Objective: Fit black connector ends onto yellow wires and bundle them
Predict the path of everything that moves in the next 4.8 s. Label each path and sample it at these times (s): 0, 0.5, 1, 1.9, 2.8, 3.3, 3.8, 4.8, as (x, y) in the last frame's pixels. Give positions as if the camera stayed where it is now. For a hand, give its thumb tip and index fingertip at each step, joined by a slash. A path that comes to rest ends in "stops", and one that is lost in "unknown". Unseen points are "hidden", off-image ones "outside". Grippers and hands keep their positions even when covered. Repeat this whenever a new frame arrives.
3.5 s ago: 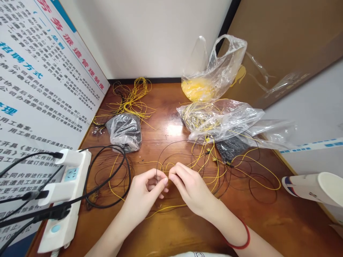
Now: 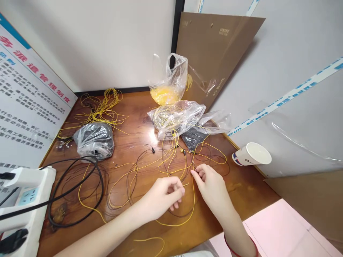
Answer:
thin yellow wire: (183, 223) (158, 203) (148, 195) (146, 200) (141, 200) (143, 200) (142, 195) (135, 197)
thin black wire: (191, 207) (168, 187) (162, 181) (157, 174) (156, 178) (148, 189) (148, 189) (139, 179)
left hand: (188, 191)/(182, 196) (156, 168)/(154, 172) (147, 163)/(145, 172) (142, 173)/(144, 175) (141, 175)/(143, 179) (144, 175)/(145, 186) (142, 177)/(142, 187) (135, 174)/(139, 173)
right hand: (194, 168)/(199, 176) (153, 166)/(161, 175) (144, 163)/(149, 168) (146, 173)/(146, 178) (145, 174)/(144, 179) (148, 175)/(147, 182) (155, 167)/(152, 170) (145, 178)/(142, 165)

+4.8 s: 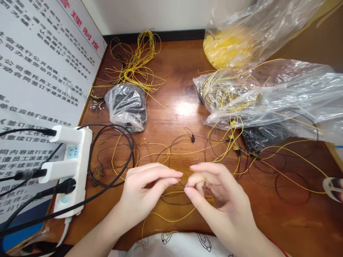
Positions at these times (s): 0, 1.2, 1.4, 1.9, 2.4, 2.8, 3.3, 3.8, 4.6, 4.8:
thin yellow wire: (180, 219) (180, 212) (179, 208) (177, 208) (180, 214) (178, 211) stops
thin black wire: (183, 187) (188, 193) (188, 192) (184, 187) (187, 191) (202, 191) (200, 187) stops
left hand: (175, 175)/(184, 178) (179, 176)/(183, 184) (178, 175)/(184, 182) (176, 175)/(183, 181) (179, 172)/(181, 177) stops
right hand: (190, 186)/(192, 171) (198, 182)/(189, 183) (197, 184)/(193, 187) (193, 192)/(187, 197) (197, 181)/(194, 186) (186, 178)/(185, 184) stops

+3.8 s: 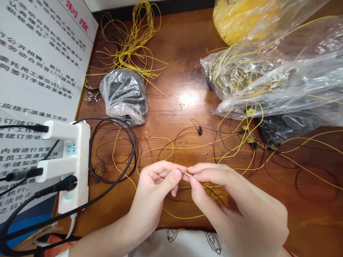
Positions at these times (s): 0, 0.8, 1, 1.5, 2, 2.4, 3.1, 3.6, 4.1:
thin yellow wire: (185, 218) (184, 218) (185, 217) (185, 215) (182, 208) (179, 206) (182, 209) (182, 212) (183, 213)
thin black wire: (211, 190) (212, 190) (212, 190) (194, 193) (189, 186) (207, 190) (189, 186) stops
left hand: (186, 169)/(188, 172) (187, 169)/(188, 172) (187, 170)/(188, 173) (184, 171)/(188, 172) (180, 170)/(187, 171) (179, 170)/(185, 171) (183, 174)/(187, 175) (184, 176)/(188, 176) (183, 177)/(189, 178)
right hand: (193, 177)/(189, 184) (195, 178)/(191, 185) (195, 178)/(191, 187) (200, 175)/(196, 178) (198, 177)/(192, 183) (195, 176)/(190, 182) (196, 180)/(191, 187) stops

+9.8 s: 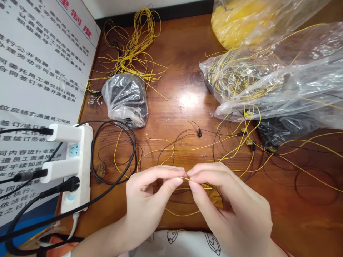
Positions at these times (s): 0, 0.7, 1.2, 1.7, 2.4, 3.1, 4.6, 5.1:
thin yellow wire: (183, 216) (182, 216) (182, 217) (182, 217) (182, 216) (190, 228) (188, 239) (188, 238)
thin black wire: (188, 186) (189, 189) (190, 191) (189, 191) (189, 190) (190, 203) (197, 212) (194, 215)
left hand: (179, 175)/(187, 178) (181, 176)/(187, 177) (180, 177)/(187, 178) (180, 176)/(187, 177) (181, 177)/(188, 178) (183, 180)/(191, 182) (181, 181)/(191, 187) (179, 179)/(190, 185)
right hand: (196, 179)/(190, 186) (196, 180)/(190, 185) (195, 180)/(190, 185) (195, 179)/(190, 184) (193, 179)/(189, 184) (194, 170)/(194, 180) (190, 183)/(193, 197) (196, 184)/(192, 192)

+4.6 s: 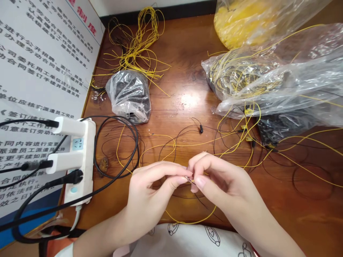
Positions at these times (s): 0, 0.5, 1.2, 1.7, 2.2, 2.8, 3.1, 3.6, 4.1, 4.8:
thin yellow wire: (192, 223) (192, 222) (190, 222) (191, 223) (192, 222) (191, 220) (191, 220) (190, 221) (191, 221) (185, 210)
left hand: (184, 172)/(194, 177) (182, 170)/(193, 175) (183, 172)/(192, 181) (183, 172)/(191, 181) (184, 171)/(192, 179) (184, 171)/(190, 180) (184, 172)/(191, 180) (184, 171)/(192, 179) (184, 172)/(192, 180) (181, 170)/(188, 173)
right hand: (193, 173)/(196, 186) (199, 174)/(195, 181) (196, 176)/(190, 185) (196, 174)/(190, 184) (195, 173)/(188, 181) (197, 174)/(191, 183) (197, 175)/(191, 183) (197, 174)/(190, 183) (196, 174)/(191, 182) (199, 170)/(195, 177)

